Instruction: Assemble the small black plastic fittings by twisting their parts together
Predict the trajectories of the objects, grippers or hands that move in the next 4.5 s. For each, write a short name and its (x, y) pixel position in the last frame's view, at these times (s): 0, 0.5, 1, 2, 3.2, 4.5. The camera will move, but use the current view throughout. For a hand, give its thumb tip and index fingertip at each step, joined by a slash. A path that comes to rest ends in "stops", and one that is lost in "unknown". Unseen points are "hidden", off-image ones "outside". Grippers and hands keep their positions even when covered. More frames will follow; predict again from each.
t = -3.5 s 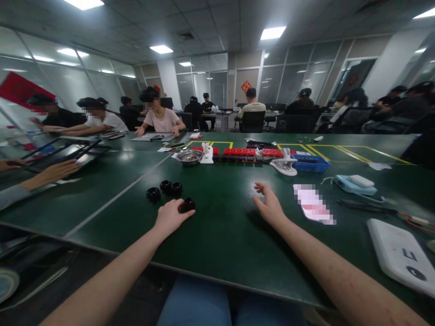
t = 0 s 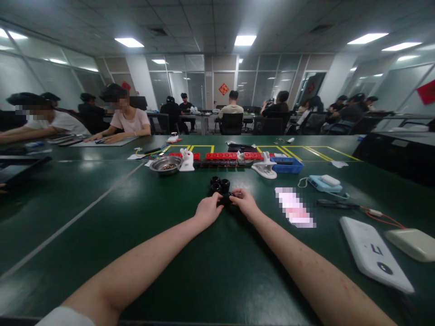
round black plastic fitting: (226, 197) (224, 196) (224, 190) stops
round black plastic fitting: (215, 182) (215, 182) (215, 182) (215, 182) (215, 182) (193, 190)
left hand: (222, 206)/(222, 199) (224, 206)/(221, 207) (230, 214)/(230, 205) (230, 215)/(233, 206) (204, 182)/(203, 185) (195, 197)/(193, 192)
right hand: (229, 197)/(230, 193) (226, 201)/(225, 191) (225, 194)/(231, 194) (224, 189)/(225, 185) (228, 194)/(231, 185) (232, 191)/(233, 183)

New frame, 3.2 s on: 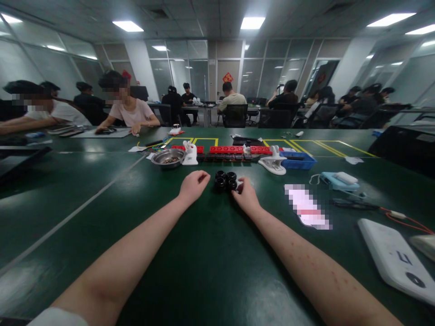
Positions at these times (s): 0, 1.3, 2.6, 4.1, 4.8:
round black plastic fitting: (221, 176) (197, 185) (231, 235) stops
left hand: (209, 177)/(209, 181) (200, 193)/(197, 187) (231, 251)/(230, 235) (235, 261)/(234, 227) (235, 262)/(234, 224)
right hand: (234, 191)/(238, 181) (239, 188)/(241, 179) (227, 244)/(230, 212) (284, 192)/(314, 182) (286, 193)/(314, 189)

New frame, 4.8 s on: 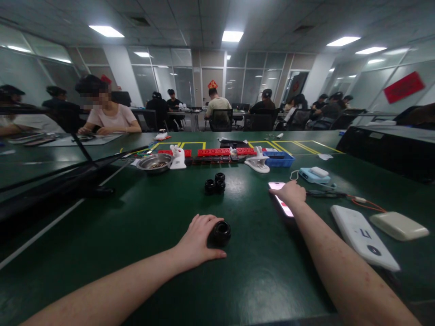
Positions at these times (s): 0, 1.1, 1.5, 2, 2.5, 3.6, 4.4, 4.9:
left hand: (226, 256)/(224, 221) (223, 250)/(222, 230) (218, 244)/(222, 228) (218, 243)/(220, 227) (220, 241)/(222, 227) (216, 242)/(221, 226) stops
right hand: (270, 189)/(294, 183) (216, 226)/(221, 205) (219, 240)/(212, 209) (213, 241)/(216, 202) (214, 234)/(218, 203) (213, 240)/(217, 207) (225, 235)/(215, 209) (219, 240)/(214, 208)

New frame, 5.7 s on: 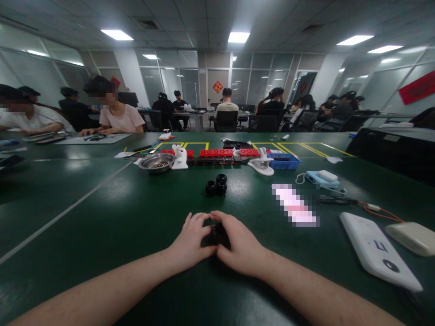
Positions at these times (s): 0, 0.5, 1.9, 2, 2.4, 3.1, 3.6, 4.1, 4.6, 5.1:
left hand: (214, 247)/(220, 231) (215, 248)/(220, 230) (218, 251)/(222, 234) stops

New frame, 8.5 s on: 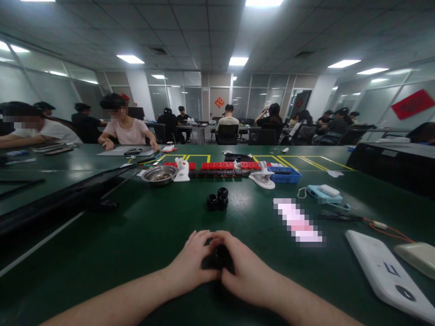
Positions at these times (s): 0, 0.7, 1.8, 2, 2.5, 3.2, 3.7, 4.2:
right hand: (224, 269)/(210, 238) (218, 265)/(216, 230) (222, 261)/(217, 232) (225, 259)/(217, 234) (228, 266)/(214, 238) (223, 258)/(219, 230) (221, 258)/(218, 230) (221, 262)/(219, 229)

